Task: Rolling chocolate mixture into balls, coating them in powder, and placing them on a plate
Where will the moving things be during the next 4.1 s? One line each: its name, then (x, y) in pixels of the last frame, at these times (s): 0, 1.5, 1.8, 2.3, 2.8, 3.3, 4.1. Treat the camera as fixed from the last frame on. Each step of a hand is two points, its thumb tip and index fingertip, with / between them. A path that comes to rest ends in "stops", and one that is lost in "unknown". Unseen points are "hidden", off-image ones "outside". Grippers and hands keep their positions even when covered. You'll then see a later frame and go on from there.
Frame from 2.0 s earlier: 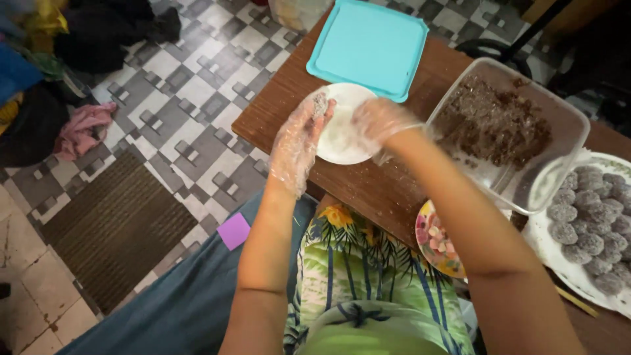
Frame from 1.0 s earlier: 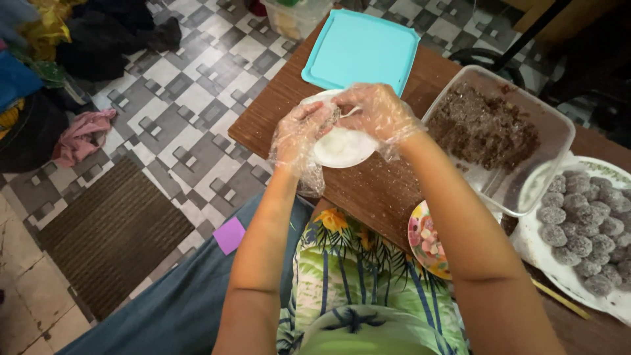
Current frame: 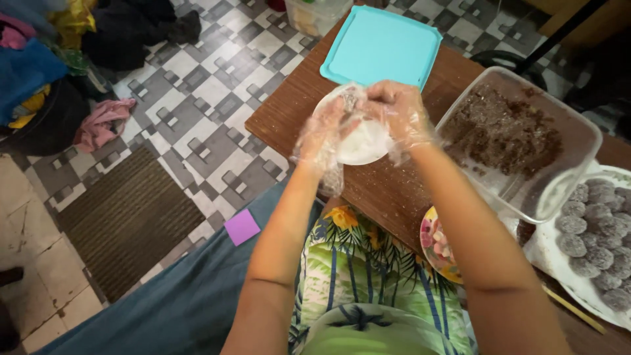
chocolate ball with patchy coconut coating: (349, 102) (353, 105) (351, 109) (351, 106) (351, 102) (387, 116) (445, 140)
coconut-coated chocolate ball: hidden hidden hidden hidden (368, 92) (396, 90) outside
left hand: (344, 101)/(348, 92) (350, 105)/(348, 93) (352, 104)/(347, 96) (349, 103)/(345, 90) (342, 99)/(342, 91) (343, 103)/(347, 91) (440, 125)/(466, 116)
right hand: (356, 110)/(361, 99) (348, 117)/(352, 100) (351, 117)/(353, 103) (352, 107)/(354, 94) (366, 95)/(369, 89) (391, 107)/(394, 87) outside

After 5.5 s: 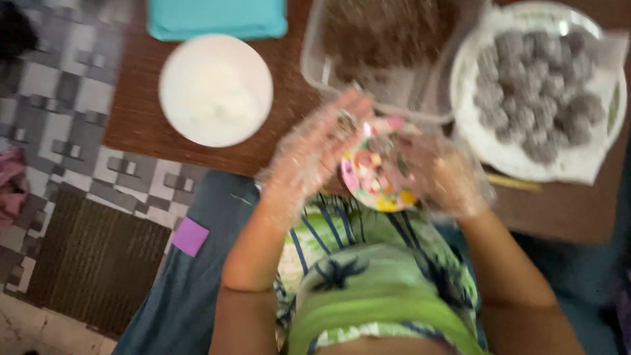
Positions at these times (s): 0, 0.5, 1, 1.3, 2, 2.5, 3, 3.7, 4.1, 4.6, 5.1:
chocolate ball with patchy coconut coating: (345, 124) hidden hidden hidden hidden (363, 141) (372, 139) (367, 137) (370, 134) (365, 128) (367, 133)
left hand: (334, 122)/(353, 97) (348, 123)/(362, 100) (363, 145)/(358, 114) (361, 151)/(358, 125) (369, 136)/(364, 117) (363, 135)/(364, 124) (370, 142)/(366, 125) (360, 130)/(360, 120) (365, 133)/(364, 122) (371, 140)/(361, 118) (362, 135)/(359, 117)
right hand: (414, 162)/(401, 145) (361, 154)/(368, 131) (367, 151)/(370, 136) (383, 152)/(385, 148) (373, 151)/(379, 129) (373, 139)/(379, 120) (373, 141)/(379, 128) (360, 146)/(372, 116) (375, 132)/(379, 118) (378, 132)/(379, 114) (373, 137)/(380, 121)

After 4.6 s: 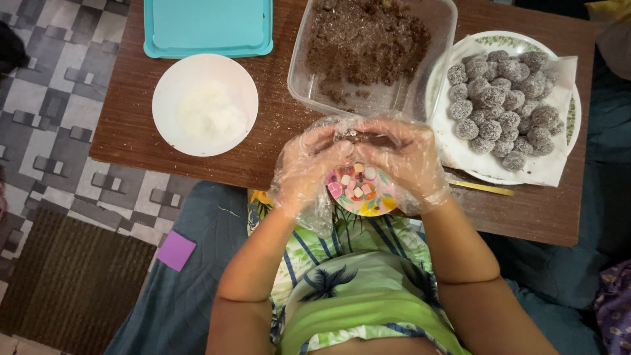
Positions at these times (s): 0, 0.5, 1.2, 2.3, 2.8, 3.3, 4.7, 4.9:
chocolate ball with patchy coconut coating: (348, 136) (350, 140) (345, 143) (358, 154) (359, 154) (354, 143) (353, 154) (347, 153)
left hand: (354, 147)/(344, 127) (346, 143)/(343, 127) (339, 141)/(344, 127) (357, 164)/(354, 143) (361, 162)/(357, 142) (353, 156)/(344, 132) (359, 168)/(361, 141) (357, 165)/(357, 143)
right hand: (360, 139)/(361, 123) (355, 144)/(362, 129) (378, 164)/(377, 156) (372, 157)/(369, 146) (370, 151)/(369, 140) (369, 152)/(370, 133) (364, 157)/(361, 148) (367, 154)/(372, 144)

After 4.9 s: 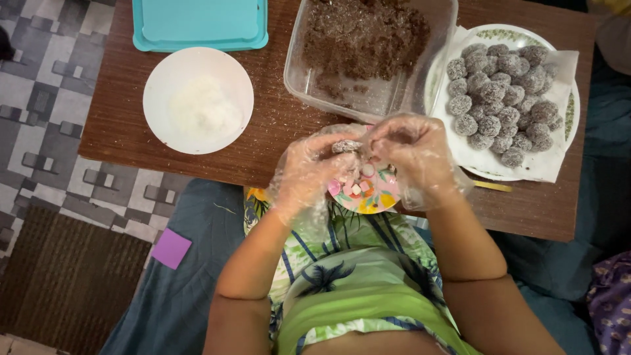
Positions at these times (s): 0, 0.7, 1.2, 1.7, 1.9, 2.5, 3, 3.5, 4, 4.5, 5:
chocolate ball with patchy coconut coating: (346, 148) (352, 152) (337, 141) (353, 144) (362, 150) (351, 141) (359, 150) (358, 146) (361, 148) (357, 148) (353, 142)
left hand: (356, 160)/(356, 138) (364, 165)/(358, 141) (342, 141)/(340, 129) (345, 140)/(353, 127) (351, 145)/(360, 132) (350, 149)/(354, 128) (351, 153)/(355, 142) (355, 141)/(361, 126) (350, 148)/(349, 138) (361, 154)/(364, 136) (358, 154)/(353, 135)
right hand: (367, 148)/(371, 138) (360, 150)/(365, 142) (403, 149)/(397, 141) (399, 164)/(395, 158) (381, 161)/(384, 145) (357, 151)/(358, 139) (356, 161)/(360, 144) (361, 149)/(359, 138) (360, 162)/(357, 125) (362, 156)/(358, 142) (357, 160)/(359, 137)

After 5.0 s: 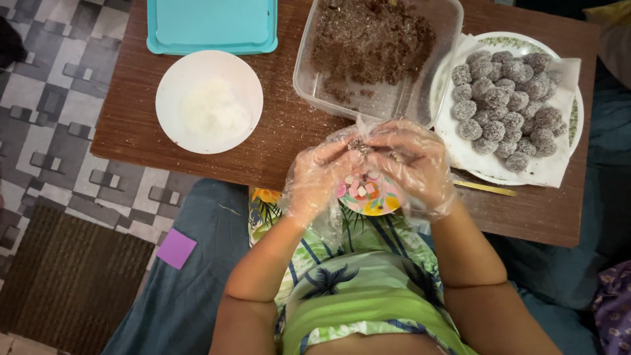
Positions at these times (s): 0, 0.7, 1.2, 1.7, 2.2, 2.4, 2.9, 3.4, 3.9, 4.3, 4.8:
chocolate ball with patchy coconut coating: (359, 146) (361, 143) (362, 141) (364, 148) (355, 146) (353, 146) (365, 145) (371, 150) (371, 145) (362, 143) (342, 152)
left hand: (364, 157)/(359, 139) (350, 147)/(350, 145) (356, 153)/(358, 142) (367, 167)/(361, 134) (356, 155)/(353, 137) (351, 152)/(349, 137) (358, 156)/(358, 144) (376, 163)/(374, 142) (367, 153)/(367, 141) (358, 154)/(358, 141) (338, 129)/(349, 104)
right hand: (362, 163)/(365, 141) (361, 156)/(361, 143) (371, 145)/(371, 131) (367, 146)/(367, 130) (356, 156)/(358, 136) (354, 161)/(356, 137) (363, 151)/(368, 130) (372, 141)/(371, 133) (364, 152)/(366, 132) (366, 153)/(369, 135) (370, 141)/(359, 121)

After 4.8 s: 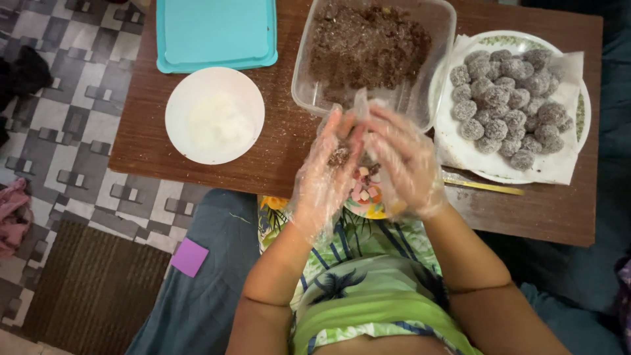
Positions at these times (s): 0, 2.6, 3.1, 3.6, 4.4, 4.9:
chocolate ball with patchy coconut coating: (339, 158) (335, 175) (341, 171) (326, 168) (326, 173) hidden
left hand: (333, 136)/(344, 112) (301, 134)/(337, 106) (284, 136)/(319, 101) (274, 141)/(306, 102) (285, 145)/(301, 107) (297, 140)/(292, 111)
right hand: (365, 147)/(354, 128) (360, 109)/(365, 90) (340, 189)/(333, 166) (346, 191)/(327, 163) (329, 188)/(325, 171) (345, 191)/(336, 178)

